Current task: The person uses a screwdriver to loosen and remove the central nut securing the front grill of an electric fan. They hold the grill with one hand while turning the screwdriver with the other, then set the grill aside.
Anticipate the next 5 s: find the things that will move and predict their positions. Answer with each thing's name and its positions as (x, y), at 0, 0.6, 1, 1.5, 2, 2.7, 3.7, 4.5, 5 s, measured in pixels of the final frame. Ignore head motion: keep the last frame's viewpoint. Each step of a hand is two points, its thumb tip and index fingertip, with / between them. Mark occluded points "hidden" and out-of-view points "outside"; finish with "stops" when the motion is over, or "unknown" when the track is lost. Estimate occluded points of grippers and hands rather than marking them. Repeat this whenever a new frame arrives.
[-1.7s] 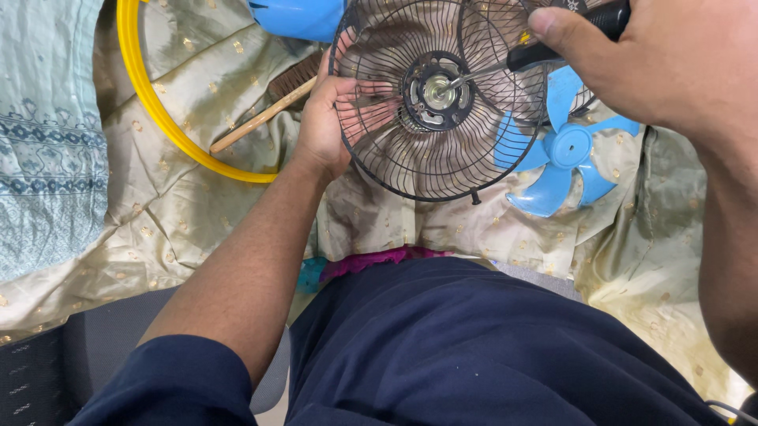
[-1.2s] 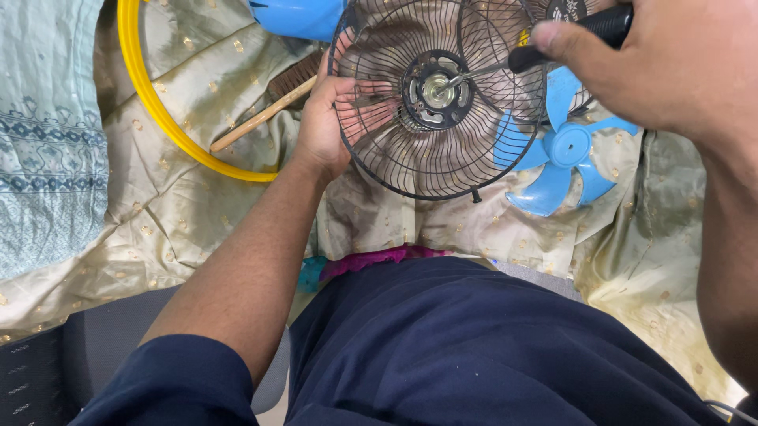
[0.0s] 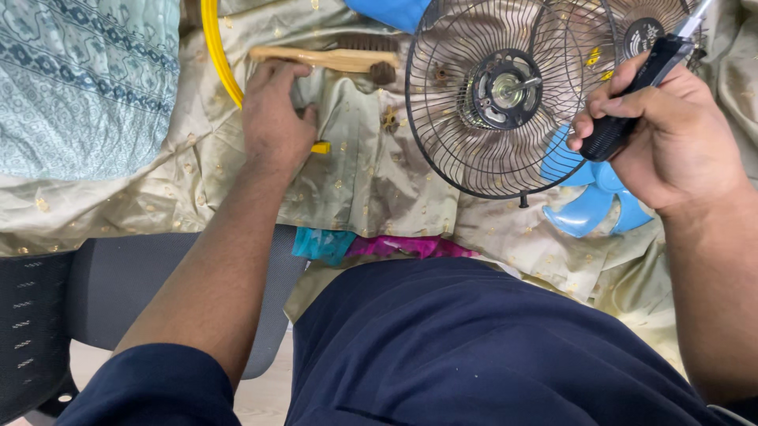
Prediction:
black-handled screwdriver: (661, 59) (616, 89) (610, 93) (605, 97) (658, 121) (603, 125) (567, 90) (617, 125) (624, 143)
black wire grill with motor: (507, 90) (507, 90) (507, 90) (507, 90) (507, 90) (499, 63) (448, 38) (542, 51) (561, 68)
wooden brush: (332, 58) (315, 11) outside (344, 17) (319, 23) stops
left hand: (312, 112)/(304, 75) (280, 25)/(269, 14) outside (317, 89)/(333, 68) (406, 138)/(412, 94) (379, 65)/(372, 37) outside/(352, 7) (426, 62)/(443, 41) (452, 186)/(467, 139)
right hand: (620, 103)/(629, 98) (574, 125)/(584, 113) (568, 127)/(578, 115) (565, 131)/(576, 118) (612, 120)/(628, 129) (564, 129)/(572, 125) (539, 90)/(538, 92) (589, 130)/(590, 116) (594, 146)/(594, 131)

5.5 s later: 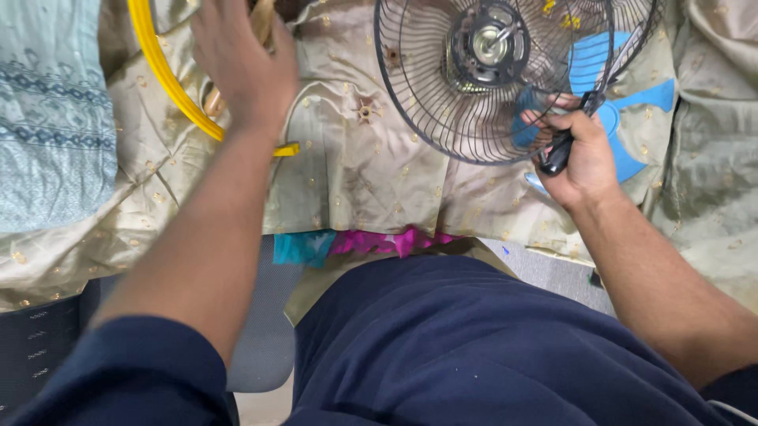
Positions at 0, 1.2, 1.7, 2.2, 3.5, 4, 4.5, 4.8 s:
black-handled screwdriver: (587, 106) (587, 108) (589, 109) (585, 108) (586, 107) (618, 106) (593, 57) (553, 56)
black wire grill with motor: (490, 44) (505, 45) (507, 49) (501, 49) (500, 47) (499, 48) (505, 42) (504, 32)
wooden brush: (256, 30) (297, 51) stops
yellow curved plastic bracket: (166, 80) (166, 80) (166, 80) outside (168, 16) stops
left hand: (283, 31)/(261, 2) outside unknown
right hand: (556, 118)/(560, 97) (558, 115)/(565, 106) (562, 116)/(567, 106) (558, 116)/(566, 104) (556, 115)/(564, 104) (595, 99)/(593, 107) (541, 68)/(541, 67) (511, 66)/(507, 74)

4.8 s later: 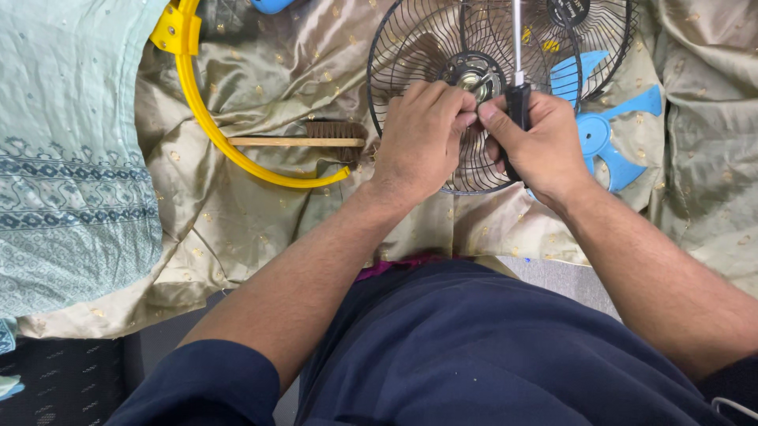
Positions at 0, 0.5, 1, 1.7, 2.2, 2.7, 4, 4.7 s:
black-handled screwdriver: (518, 97) (542, 68) (523, 75) (495, 86) (519, 94) (521, 89) (519, 97) (503, 106)
left hand: (469, 117)/(467, 108) (379, 90)/(329, 60) (383, 128)/(394, 96) (383, 118)/(410, 103) (397, 141)/(421, 114) (406, 172)/(419, 117) (404, 173)/(425, 129) (403, 174)/(425, 132)
right hand: (483, 109)/(481, 116) (507, 76)/(508, 82) (487, 87)/(489, 90) (468, 107)/(476, 110) (485, 119)/(489, 122) (490, 112)/(491, 104) (477, 123)/(484, 114) (465, 125)/(474, 129)

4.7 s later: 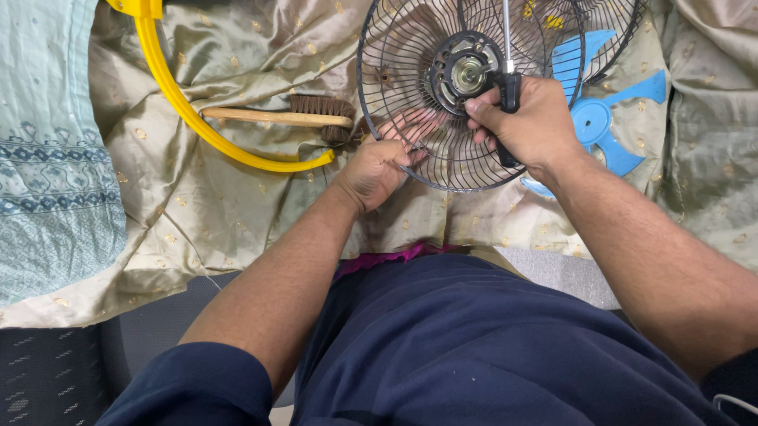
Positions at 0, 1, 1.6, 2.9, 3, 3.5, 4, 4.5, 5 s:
black-handled screwdriver: (510, 85) (502, 80) (502, 83) (483, 97) (484, 97) (484, 97) (480, 104) (476, 96) (497, 103)
left hand: (404, 158)/(427, 114) (406, 163)/(427, 117) (407, 163)/(428, 118) (409, 146)/(405, 107) (396, 133)/(364, 94) (452, 132)/(454, 94) (453, 122)/(459, 98) (455, 120)/(460, 106) (462, 119)/(460, 112)
right hand: (470, 106)/(479, 111) (468, 95)/(481, 113) (469, 110)/(477, 105) (467, 105)/(481, 98) (468, 105)/(481, 96) (468, 106)/(484, 105) (472, 117)/(479, 102) (470, 116)/(483, 105) (483, 117)/(492, 109)

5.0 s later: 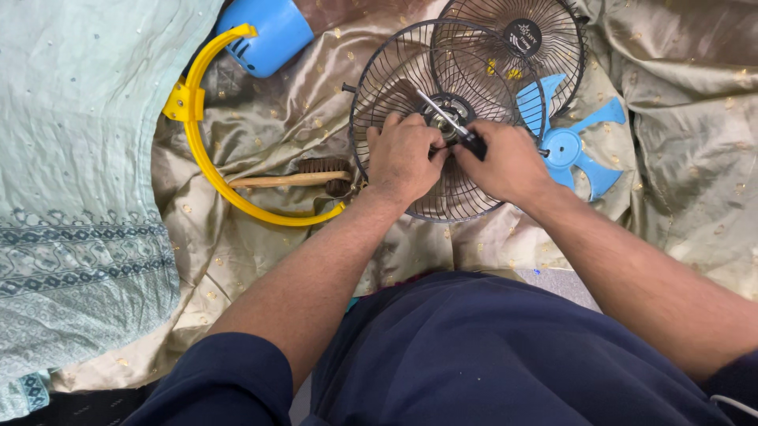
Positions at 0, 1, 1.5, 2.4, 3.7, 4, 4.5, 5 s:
black-handled screwdriver: (469, 138) (562, 74) (598, 77) (599, 64) (599, 75) (596, 60) (576, 65) (578, 64)
black wire grill with motor: (448, 121) (432, 128) (436, 127) (438, 126) (434, 129) (436, 128) stops
black wire grill with logo cap: (522, 38) (522, 38) (522, 38) (513, 41) (504, 12) (490, 8) (486, 14) (487, 15)
left hand: (441, 157)/(439, 151) (431, 162)/(423, 151) (436, 166)/(422, 149) (437, 160)/(425, 137) (435, 159)/(419, 152) (438, 162)/(424, 151) stops
right hand: (459, 151)/(467, 144) (538, 89)/(556, 84) (569, 80)/(571, 87) (571, 81)/(580, 69) (597, 66)/(585, 55) (562, 61)/(573, 60) (551, 82)/(552, 73) (554, 75)/(555, 73)

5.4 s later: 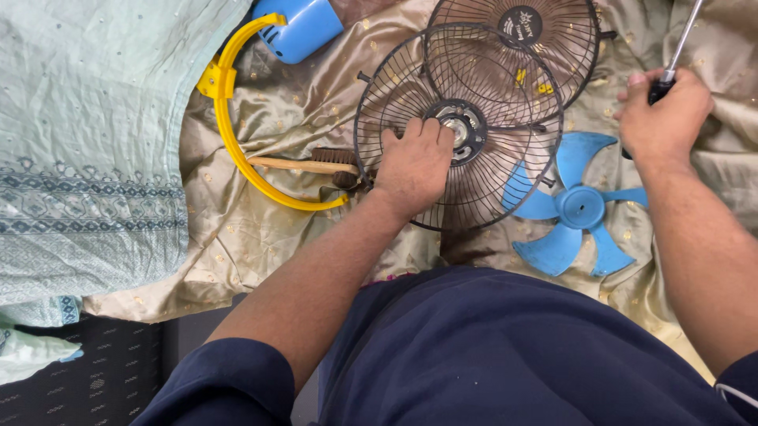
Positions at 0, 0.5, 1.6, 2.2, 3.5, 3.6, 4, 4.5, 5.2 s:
black-handled screwdriver: (661, 85) (693, 78) (511, 140) (509, 141) (513, 138) stops
left hand: (439, 161)/(439, 144) (449, 167)/(438, 147) (438, 166)/(442, 150) (444, 165)/(437, 152) (440, 154)/(440, 156) (441, 154)/(441, 156) (444, 157)/(444, 155) (440, 153)/(441, 142) (325, 107)/(327, 119)
right hand: (636, 77)/(642, 85) (659, 62)/(673, 65) (482, 141)/(490, 143) (480, 145)/(486, 146) (482, 141)/(487, 144) (483, 141)/(488, 146) (482, 141)/(488, 146) (483, 140)/(490, 145) (484, 136)/(485, 141)

